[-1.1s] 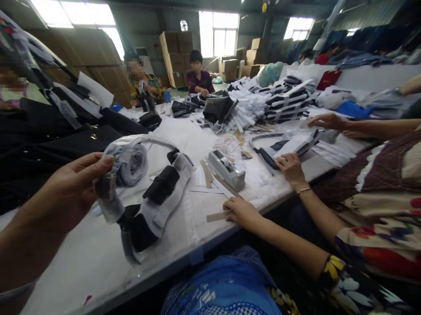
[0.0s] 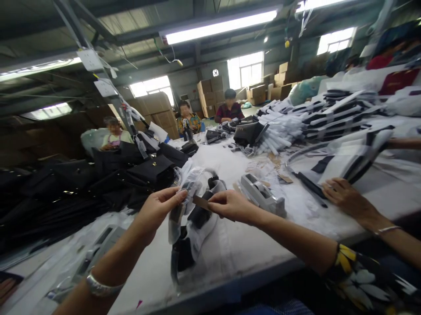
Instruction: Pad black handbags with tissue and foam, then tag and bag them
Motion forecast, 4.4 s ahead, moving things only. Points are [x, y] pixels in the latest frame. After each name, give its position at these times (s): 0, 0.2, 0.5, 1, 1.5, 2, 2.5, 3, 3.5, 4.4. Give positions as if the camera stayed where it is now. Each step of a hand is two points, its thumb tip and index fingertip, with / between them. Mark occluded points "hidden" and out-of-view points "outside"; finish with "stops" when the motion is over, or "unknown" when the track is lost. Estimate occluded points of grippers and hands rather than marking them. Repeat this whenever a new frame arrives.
black handbag with wrapped strap: [195, 223] [194, 223] [190, 224] [185, 229] [184, 229] [188, 231] [189, 237] [203, 223] [197, 221] [199, 221]
short cardboard strip: [202, 203] [199, 200] [195, 195] [174, 185] [180, 193] [179, 189] [181, 193] [186, 193] stops
left hand: [189, 192]/[190, 191] [192, 193]/[191, 189] [190, 192]/[190, 187] [192, 192]/[170, 172] [187, 191]/[171, 173] [192, 194]/[182, 180] [182, 195]/[184, 187] [187, 206]/[183, 186] [192, 196]/[186, 191] [191, 197]/[184, 192]
right hand: [205, 206]/[207, 212] [191, 199]/[191, 201] [195, 188]/[191, 193] [189, 187]/[186, 194] [203, 184]/[196, 187] [192, 189]/[186, 188] [189, 191]/[187, 190] [191, 195]/[190, 199] [209, 193]/[205, 191] [285, 199]/[284, 204]

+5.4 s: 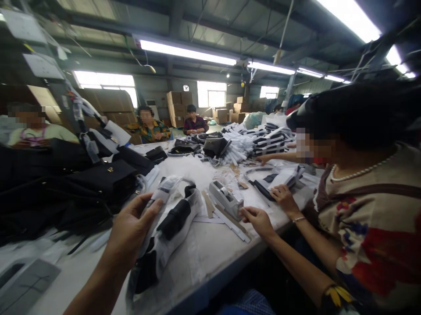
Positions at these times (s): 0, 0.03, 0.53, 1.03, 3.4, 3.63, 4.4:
black handbag with wrapped strap: [164, 232] [164, 232] [165, 230] [170, 227] [176, 210] [166, 234] hidden
left hand: [166, 200]/[161, 195] [166, 199]/[161, 195] [170, 202]/[165, 196] [169, 204]/[164, 198] [123, 284]/[130, 273] [123, 288]/[129, 275] outside
right hand: [239, 208]/[240, 211] [237, 207]/[237, 210] [170, 197]/[173, 208] [168, 201]/[178, 210] unknown

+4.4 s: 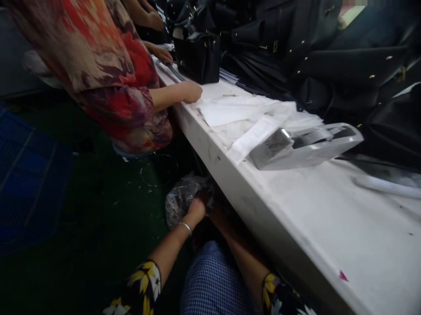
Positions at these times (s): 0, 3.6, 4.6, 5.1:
clear plastic bag: [186, 199] hidden [195, 195] [195, 195]
bundle of cardboard strips: hidden hidden [185, 216] [201, 217]

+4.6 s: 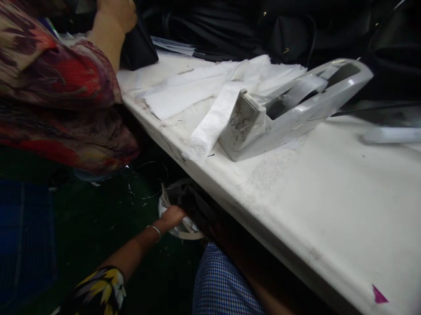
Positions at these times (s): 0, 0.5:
bundle of cardboard strips: [181, 224] [193, 225]

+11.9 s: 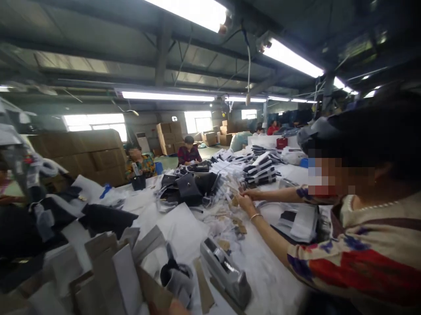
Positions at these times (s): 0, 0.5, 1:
bundle of cardboard strips: hidden [179, 172] [190, 178]

